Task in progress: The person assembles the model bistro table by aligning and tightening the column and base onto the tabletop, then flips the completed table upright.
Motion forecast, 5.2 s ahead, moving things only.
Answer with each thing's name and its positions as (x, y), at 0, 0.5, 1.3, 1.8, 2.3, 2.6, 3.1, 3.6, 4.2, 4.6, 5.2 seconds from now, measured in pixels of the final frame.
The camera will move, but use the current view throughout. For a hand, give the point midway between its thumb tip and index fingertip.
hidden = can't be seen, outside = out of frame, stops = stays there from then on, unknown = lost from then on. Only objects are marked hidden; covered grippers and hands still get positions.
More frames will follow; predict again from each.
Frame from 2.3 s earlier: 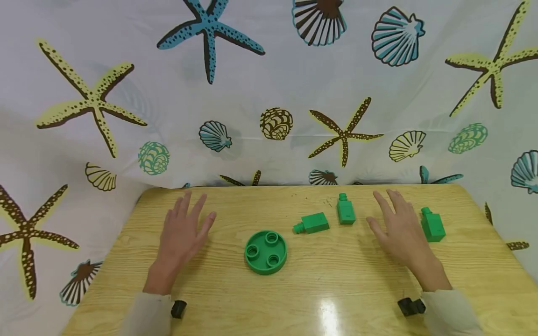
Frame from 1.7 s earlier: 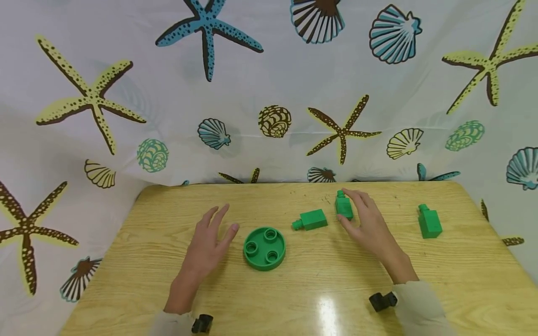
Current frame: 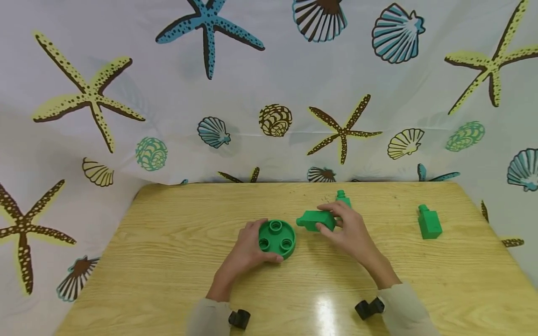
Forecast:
green block leg with threaded tip: (317, 221) (308, 226) (300, 231) (296, 234) (295, 237) (293, 237) (289, 238) (287, 234) (292, 231) (294, 233) (296, 236)
right hand: (298, 212) (292, 215) (282, 222) (278, 225) (281, 228) (282, 227) (271, 229) (272, 224) (278, 218) (281, 221) (282, 226)

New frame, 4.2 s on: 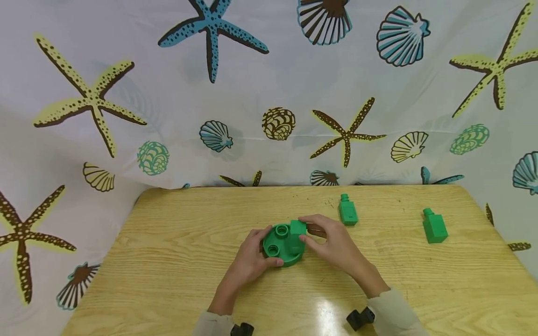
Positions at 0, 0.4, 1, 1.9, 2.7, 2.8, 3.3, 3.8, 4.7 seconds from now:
round green tabletop with three sockets: (283, 245) (283, 244) (283, 244) (283, 245) (285, 243) (286, 243) (294, 235) stops
green block leg with threaded tip: (296, 235) (298, 237) (301, 241) (301, 243) (300, 242) (300, 242) (296, 241) (289, 238) (280, 231)
green block leg with threaded tip: (347, 211) (347, 211) (347, 211) (347, 211) (347, 211) (348, 211) (349, 210) (345, 211) (336, 209)
left hand: (263, 235) (263, 235) (263, 235) (263, 235) (291, 230) (290, 230) (283, 228) (280, 229) (267, 220)
right hand: (282, 222) (285, 226) (286, 230) (283, 232) (326, 203) (326, 204) (331, 210) (330, 211) (321, 202)

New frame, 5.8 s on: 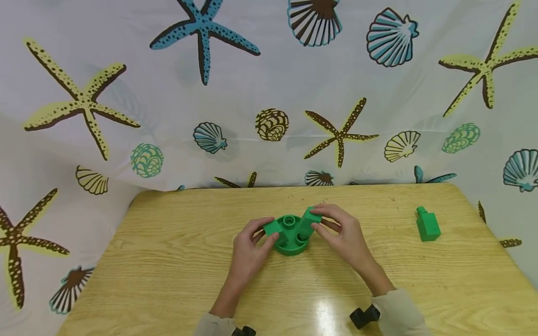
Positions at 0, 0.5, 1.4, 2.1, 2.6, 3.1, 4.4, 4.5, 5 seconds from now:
green block leg with threaded tip: (309, 222) (306, 225) (303, 230) (300, 230) (297, 229) (302, 226) (306, 233) stops
right hand: (294, 213) (289, 219) (288, 223) (285, 221) (280, 219) (280, 215) (287, 224) stops

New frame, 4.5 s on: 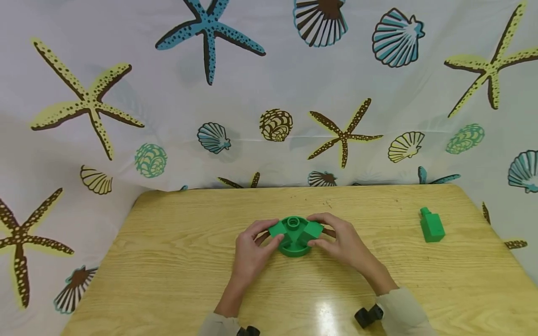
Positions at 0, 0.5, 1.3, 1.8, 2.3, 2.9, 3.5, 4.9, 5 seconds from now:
green block leg with threaded tip: (280, 233) (280, 232) (280, 231) (278, 228) (278, 231) (278, 226) (286, 212) (297, 208) (297, 207)
green block leg with threaded tip: (310, 232) (311, 231) (311, 231) (310, 231) (314, 230) (312, 232) (300, 240) (290, 232) (287, 230)
green block leg with threaded tip: (432, 226) (432, 226) (432, 226) (432, 226) (432, 226) (432, 225) (430, 219) (383, 206) (380, 206)
left hand: (267, 222) (267, 222) (267, 221) (295, 223) (302, 220) (299, 221) (291, 225) (277, 219) (276, 218)
right hand: (290, 225) (290, 224) (291, 223) (326, 204) (381, 196) (402, 212) (399, 212) (359, 197) (358, 197)

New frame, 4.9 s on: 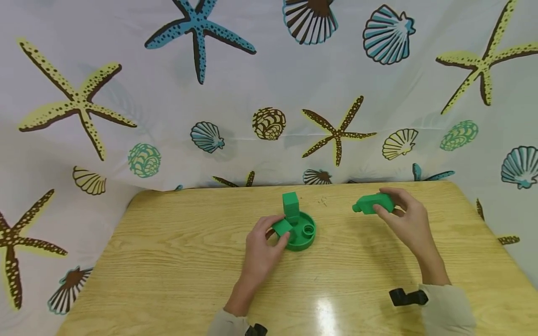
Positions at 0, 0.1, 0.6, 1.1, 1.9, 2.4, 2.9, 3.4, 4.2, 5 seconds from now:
green block leg with threaded tip: (375, 203) (372, 204) (360, 205) (342, 209) (316, 218) (311, 223) (308, 225) (307, 225) (306, 226) (305, 232)
right hand: (353, 195) (351, 195) (338, 195) (323, 199) (299, 209) (294, 213) (290, 216) (293, 215) (291, 217) (294, 222)

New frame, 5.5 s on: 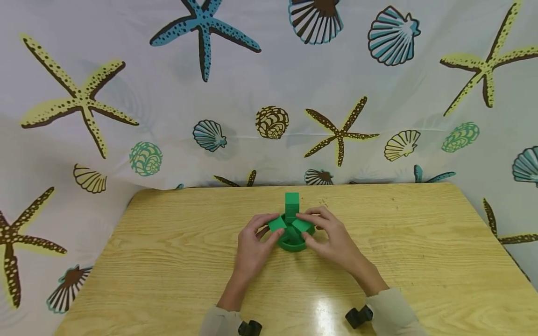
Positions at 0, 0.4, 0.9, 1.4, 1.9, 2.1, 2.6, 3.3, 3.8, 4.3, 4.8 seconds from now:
round green tabletop with three sockets: (293, 233) (294, 233) (295, 233) (293, 226) (293, 227) (294, 228) (295, 235) (296, 236) (297, 234) (297, 236) (302, 224)
green block leg with threaded tip: (292, 206) (292, 206) (293, 206) (291, 201) (291, 201) (292, 202) (293, 209) (292, 209) (293, 207) (293, 208) (297, 193)
green block leg with threaded tip: (280, 228) (280, 228) (281, 228) (279, 221) (280, 222) (279, 224) (282, 231) (281, 231) (282, 231) (283, 230) (283, 205)
green block leg with threaded tip: (303, 228) (302, 226) (305, 222) (308, 215) (310, 219) (309, 222) (313, 228) (313, 228) (313, 228) (312, 227) (316, 202)
left hand: (267, 216) (267, 216) (268, 216) (267, 211) (267, 211) (267, 212) (268, 221) (268, 221) (269, 228) (270, 227) (270, 211)
right hand: (283, 219) (285, 216) (281, 212) (288, 206) (294, 211) (291, 213) (290, 220) (290, 219) (290, 225) (291, 226) (299, 217)

